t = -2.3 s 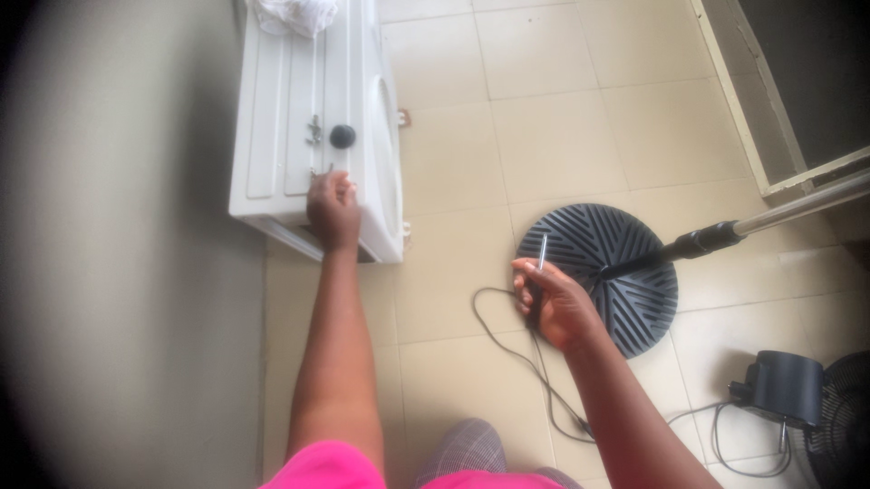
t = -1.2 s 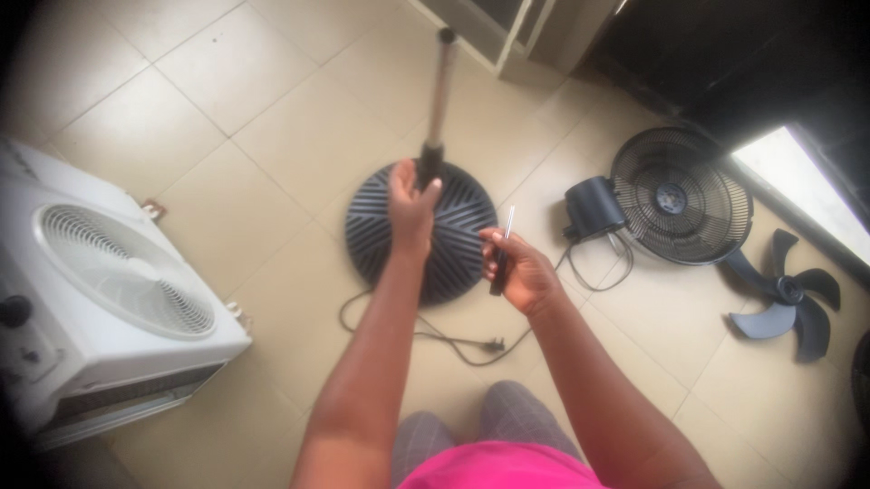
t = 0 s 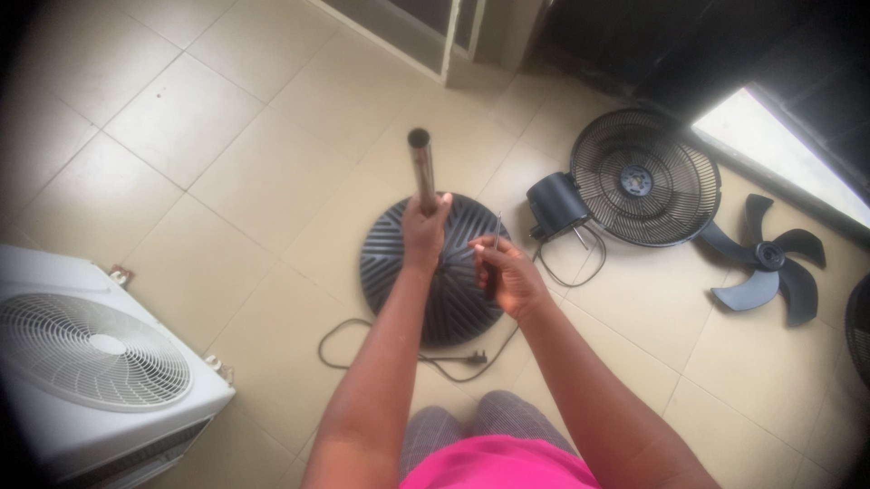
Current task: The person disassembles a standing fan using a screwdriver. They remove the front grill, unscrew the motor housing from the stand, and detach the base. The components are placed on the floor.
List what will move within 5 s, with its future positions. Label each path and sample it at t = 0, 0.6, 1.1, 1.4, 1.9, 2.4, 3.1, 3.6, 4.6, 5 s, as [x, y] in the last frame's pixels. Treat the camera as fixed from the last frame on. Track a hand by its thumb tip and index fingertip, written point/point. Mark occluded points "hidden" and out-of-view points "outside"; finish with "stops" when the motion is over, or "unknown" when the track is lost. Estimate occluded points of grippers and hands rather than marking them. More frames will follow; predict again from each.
black fan stand with round slotted base and metal pole: [438, 264] [433, 260] [427, 234] [427, 234] [427, 234] [427, 234] [427, 234] [423, 246] stops
black-handled screwdriver: [495, 258] [489, 234] [495, 278] [537, 307] [551, 295] [552, 297] [542, 301] [530, 305] stops
left hand: [447, 198]/[440, 208] [453, 234]/[439, 215] [447, 265]/[422, 261] [458, 253]/[465, 260] [512, 247]/[515, 260] [513, 242]/[520, 255] [493, 264]/[491, 267] [440, 209]/[420, 192] [445, 216]/[439, 205] [447, 214]/[446, 203]
right hand: [477, 249]/[477, 246] [477, 229]/[474, 222] [492, 281]/[491, 271] [533, 306]/[533, 302] [552, 295]/[554, 292] [553, 299]/[553, 299] [555, 271]/[569, 268] [396, 207]/[415, 190] [398, 212]/[409, 207] [407, 205]/[422, 205]

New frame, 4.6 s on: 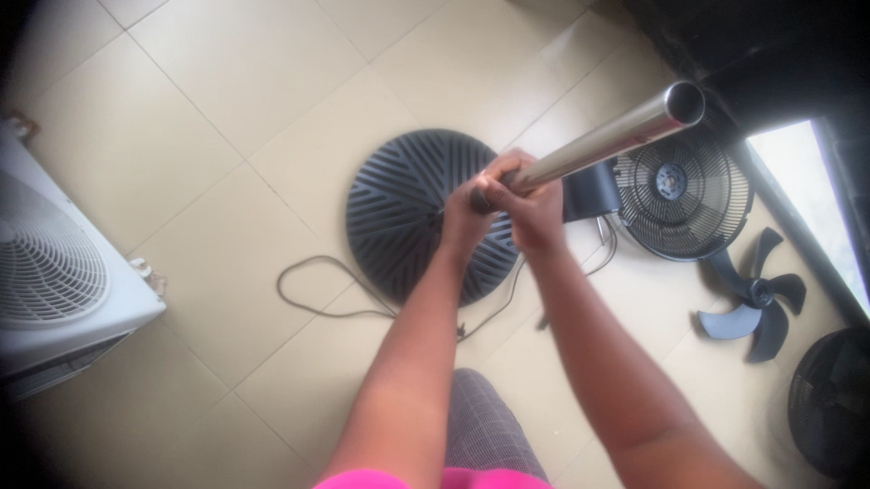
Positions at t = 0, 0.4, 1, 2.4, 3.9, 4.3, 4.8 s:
black fan stand with round slotted base and metal pole: [440, 217] [446, 217] [442, 220] [478, 230] [490, 224] stops
left hand: [500, 198]/[496, 184] [503, 197]/[506, 185] [501, 188]/[506, 180] [490, 271]/[448, 224] [492, 277]/[457, 219] stops
right hand: [480, 189]/[490, 186] [484, 181]/[500, 186] [478, 195]/[492, 182] [497, 215]/[512, 210] [496, 222]/[505, 210] [494, 200]/[507, 201] [497, 217]/[506, 205]

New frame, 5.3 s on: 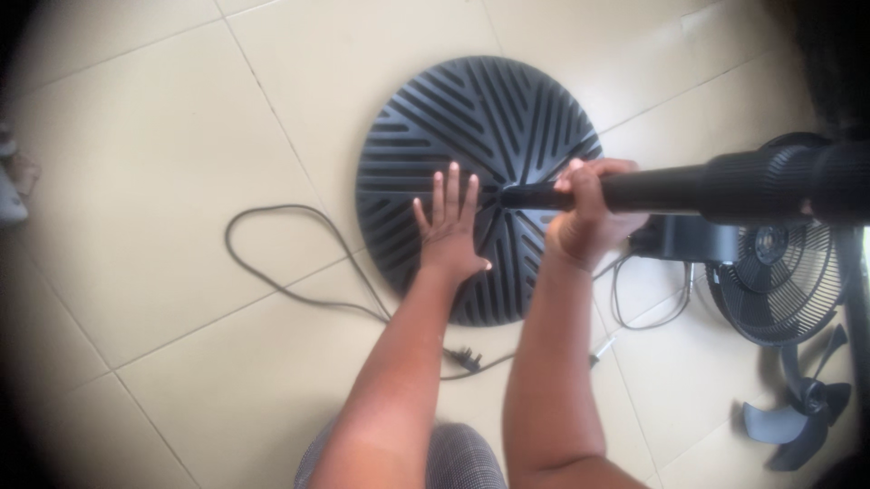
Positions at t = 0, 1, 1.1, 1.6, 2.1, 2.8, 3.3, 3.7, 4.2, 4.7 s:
black fan stand with round slotted base and metal pole: [503, 197] [503, 196] [504, 196] [506, 195] [501, 196] [495, 204] [482, 249] [533, 277] [769, 325] outside
left hand: [489, 268]/[473, 174] [489, 270]/[473, 175] [490, 270]/[472, 174] [489, 273]/[477, 176] [488, 270]/[475, 174] [482, 274]/[464, 181] [352, 318]/[257, 271] [325, 461]/[324, 370] unknown
right hand: [577, 165]/[595, 177] [550, 167]/[568, 174] [548, 176]/[567, 176] [548, 196]/[567, 187] [534, 189]/[553, 183] [528, 188]/[551, 184] [569, 256]/[588, 253] [705, 336]/[697, 334] [707, 398]/[698, 369] outside

